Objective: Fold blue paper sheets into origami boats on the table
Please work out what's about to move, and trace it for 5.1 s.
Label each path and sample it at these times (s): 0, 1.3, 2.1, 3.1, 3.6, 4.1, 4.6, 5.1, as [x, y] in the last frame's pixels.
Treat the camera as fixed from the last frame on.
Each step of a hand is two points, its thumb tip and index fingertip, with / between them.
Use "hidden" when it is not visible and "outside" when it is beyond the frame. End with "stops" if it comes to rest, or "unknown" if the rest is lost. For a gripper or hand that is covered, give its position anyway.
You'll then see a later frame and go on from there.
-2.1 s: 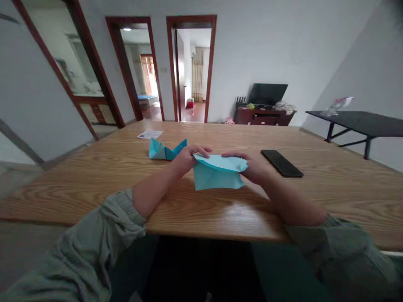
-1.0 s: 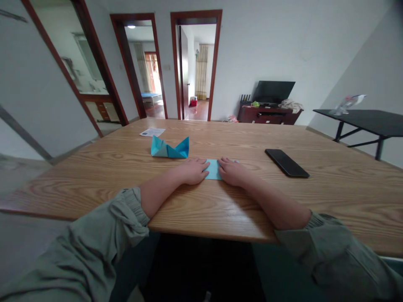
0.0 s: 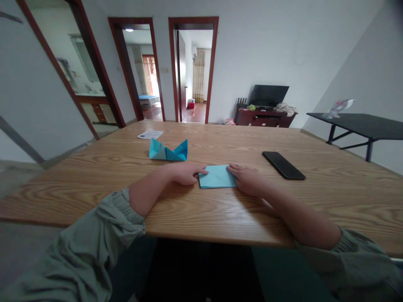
light blue origami paper: [218, 176] [210, 140] [212, 174] [213, 176] [213, 179] stops
left hand: [196, 180]/[209, 174] [217, 157]/[211, 133] [210, 149]/[209, 148] [213, 186]/[216, 169] [207, 200]/[216, 174] [199, 188]/[211, 181] [202, 174]/[204, 172] [202, 183]/[202, 167]
right hand: [237, 179]/[227, 167] [207, 173]/[200, 154] [223, 159]/[219, 157] [218, 181]/[215, 167] [215, 198]/[210, 171] [225, 194]/[214, 175] [224, 177]/[222, 177] [225, 177]/[222, 170]

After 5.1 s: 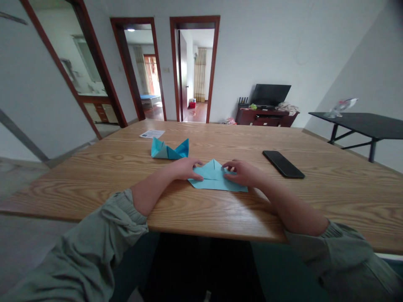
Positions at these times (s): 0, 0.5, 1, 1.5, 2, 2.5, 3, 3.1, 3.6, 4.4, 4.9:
light blue origami paper: [215, 177] [214, 179] [213, 177] [214, 178] [220, 163] [217, 172] [217, 176] [217, 175] [218, 174] [218, 171] [216, 170]
left hand: [203, 181]/[203, 166] [201, 184]/[197, 173] [201, 182]/[198, 171] [201, 182]/[199, 169] [202, 162]/[200, 159] [194, 173]/[197, 172] [197, 170]/[199, 170] [198, 170]/[200, 169] [197, 173]/[199, 172] [206, 176]/[207, 170] [205, 168]/[204, 171]
right hand: [225, 175]/[222, 169] [224, 182]/[222, 169] [224, 180]/[224, 165] [224, 178]/[226, 168] [232, 166]/[229, 165] [240, 177]/[228, 174] [238, 175]/[231, 173] [237, 174]/[230, 172] [237, 174]/[231, 173] [230, 186]/[225, 171] [229, 174]/[230, 171]

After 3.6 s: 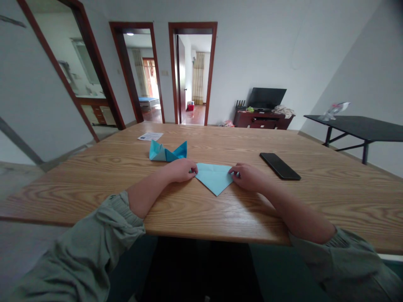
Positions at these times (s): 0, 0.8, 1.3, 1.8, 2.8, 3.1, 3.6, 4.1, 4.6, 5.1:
light blue origami paper: [215, 177] [216, 174] [214, 172] [215, 172] [214, 165] [213, 163] [214, 162] [215, 165] [214, 167] [214, 169]
left hand: [195, 175]/[197, 175] [203, 178]/[205, 173] [203, 171]/[201, 173] [204, 167]/[200, 172] [195, 169]/[199, 169] [195, 171]/[200, 170] [196, 172]/[196, 173] [195, 172]/[200, 160] [195, 169]/[198, 166] [194, 170]/[197, 169]
right hand: [234, 177]/[229, 175] [228, 189]/[223, 174] [226, 176]/[227, 173] [228, 171]/[231, 174] [236, 172]/[231, 173] [233, 174]/[229, 173] [236, 172]/[229, 172] [234, 170]/[228, 158] [232, 171]/[230, 165] [234, 171]/[232, 169]

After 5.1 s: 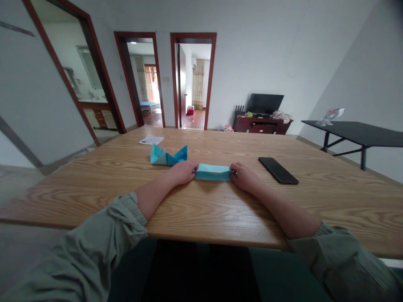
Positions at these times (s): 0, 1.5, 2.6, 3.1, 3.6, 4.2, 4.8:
light blue origami paper: [213, 172] [214, 179] [216, 184] [217, 187] [216, 182] [212, 150] [210, 145]
left hand: [194, 173]/[196, 173] [199, 174]/[197, 171] [199, 176]/[196, 177] [195, 186]/[194, 179] [203, 167]/[197, 165] [211, 155]/[212, 153] [214, 156]/[210, 140]
right hand: [233, 175]/[231, 173] [238, 173]/[232, 174] [234, 179]/[234, 180] [233, 184]/[231, 179] [229, 182]/[229, 180] [217, 157]/[219, 147] [209, 160]/[208, 145]

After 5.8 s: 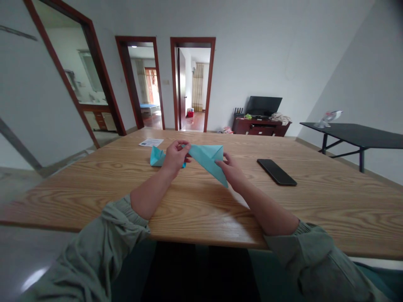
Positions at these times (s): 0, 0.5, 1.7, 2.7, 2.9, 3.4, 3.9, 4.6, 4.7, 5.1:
light blue origami paper: [210, 159] [207, 155] [205, 153] [212, 160] [212, 161] [209, 161] [208, 161] [205, 165] [206, 166] [209, 178]
left hand: [192, 144]/[188, 144] [190, 144]/[184, 141] [203, 151]/[185, 137] [212, 159]/[209, 154] [212, 159]/[209, 155] [212, 162]/[208, 154] [209, 162]/[207, 153] [194, 159]/[203, 153] [194, 161]/[203, 154] [204, 188]/[210, 177]
right hand: [215, 160]/[214, 155] [212, 162]/[215, 152] [210, 165]/[209, 150] [215, 162]/[205, 161] [213, 163]/[204, 158] [211, 166]/[206, 155] [209, 166]/[211, 152] [219, 162]/[210, 154] [219, 163]/[210, 155] [219, 187]/[212, 174]

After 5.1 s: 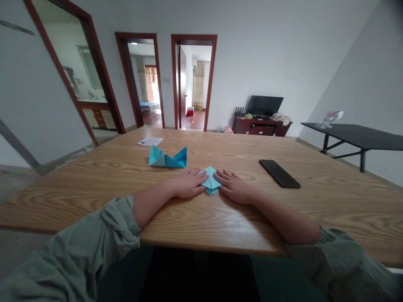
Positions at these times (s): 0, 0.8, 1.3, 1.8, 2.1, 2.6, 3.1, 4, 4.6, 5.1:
light blue origami paper: [210, 180] [209, 184] [210, 185] [208, 184] [215, 165] [210, 174] [212, 169] [209, 176] [208, 176] [210, 169]
left hand: [205, 190]/[211, 178] [203, 174]/[209, 164] [209, 185]/[207, 181] [212, 181]/[209, 163] [213, 167]/[210, 163] [205, 171]/[210, 169] [210, 170]/[209, 167] [202, 177]/[208, 166] [205, 186]/[203, 168] [208, 168]/[205, 164]
right hand: [220, 188]/[213, 175] [219, 178]/[214, 170] [214, 183]/[221, 180] [212, 182]/[217, 174] [220, 166]/[221, 167] [213, 177]/[210, 172] [219, 173]/[212, 169] [217, 176]/[213, 169] [212, 183]/[211, 167] [212, 170]/[214, 165]

